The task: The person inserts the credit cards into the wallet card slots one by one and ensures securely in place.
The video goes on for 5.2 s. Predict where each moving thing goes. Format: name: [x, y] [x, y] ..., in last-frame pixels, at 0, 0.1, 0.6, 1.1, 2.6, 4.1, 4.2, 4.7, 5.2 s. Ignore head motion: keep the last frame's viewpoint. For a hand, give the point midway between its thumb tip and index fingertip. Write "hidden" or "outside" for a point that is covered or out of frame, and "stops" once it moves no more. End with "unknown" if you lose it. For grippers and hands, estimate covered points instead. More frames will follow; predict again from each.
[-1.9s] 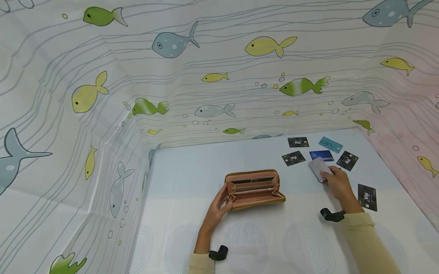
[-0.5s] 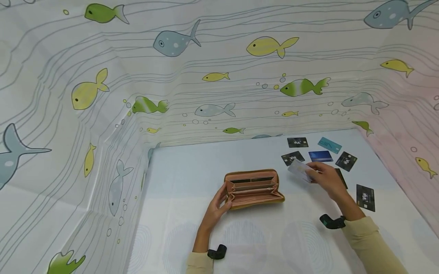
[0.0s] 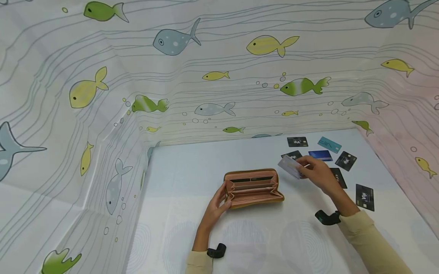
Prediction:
silver-gray credit card: [292, 167] [289, 166] [272, 166] [256, 168] [243, 170] [240, 174] stops
right hand: [293, 165] [291, 164] [273, 163] [256, 165] [242, 168] [238, 172] stops

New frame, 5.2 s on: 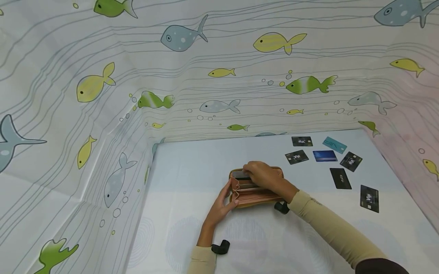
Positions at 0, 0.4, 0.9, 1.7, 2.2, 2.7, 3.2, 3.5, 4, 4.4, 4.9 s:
right hand: [241, 174] [240, 175] [242, 175] [240, 176] [239, 177] [239, 177] [239, 178] [240, 178] [246, 175] [262, 171] [291, 165]

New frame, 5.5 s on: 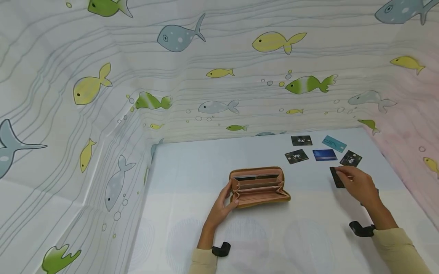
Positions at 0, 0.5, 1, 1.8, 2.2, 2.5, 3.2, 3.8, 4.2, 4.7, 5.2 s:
black patterned VIP card: [370, 198] [370, 198] [369, 198] [370, 196] [372, 196] [371, 193] [368, 185] [338, 164] [314, 162] [293, 159] [275, 162]
right hand: [335, 172] [362, 185] [374, 198] [373, 204] [378, 201] unknown

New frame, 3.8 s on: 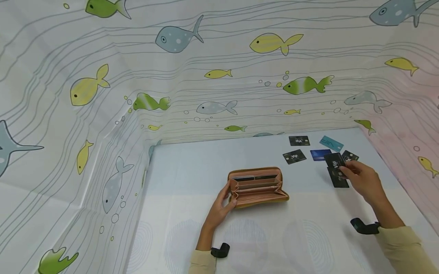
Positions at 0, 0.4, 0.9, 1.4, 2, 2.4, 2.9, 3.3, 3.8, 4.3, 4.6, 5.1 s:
black patterned VIP card: [335, 163] [312, 161] [292, 158] [273, 161] [265, 165] [264, 168] [266, 170] [266, 170] [266, 172] stops
right hand: [340, 167] [316, 163] [296, 160] [278, 163] [269, 165] [266, 168] [267, 168] [267, 168] [266, 170] stops

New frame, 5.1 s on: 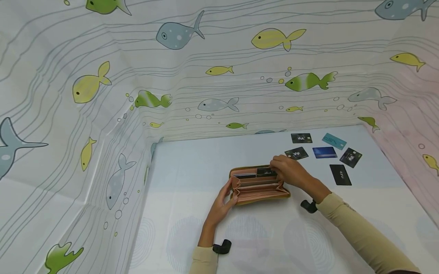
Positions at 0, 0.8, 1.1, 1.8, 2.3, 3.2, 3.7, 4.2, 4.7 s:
right hand: [268, 170] [267, 171] [268, 171] [268, 171] [266, 172] [267, 172] [267, 172] [266, 171] [278, 169]

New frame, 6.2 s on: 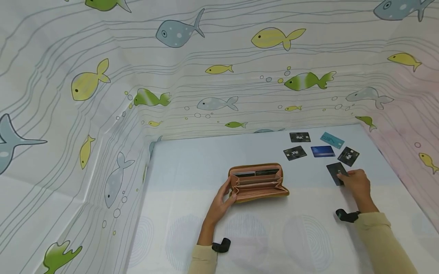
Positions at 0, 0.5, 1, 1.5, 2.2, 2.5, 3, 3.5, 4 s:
plain black VIP card: [338, 174] [338, 173] [330, 171] [315, 164] [279, 161] [270, 159] [258, 160] [249, 163] [245, 165]
right hand: [344, 176] [343, 174] [335, 172] [318, 165] [284, 161] [275, 160] [263, 161] [254, 162] [248, 163]

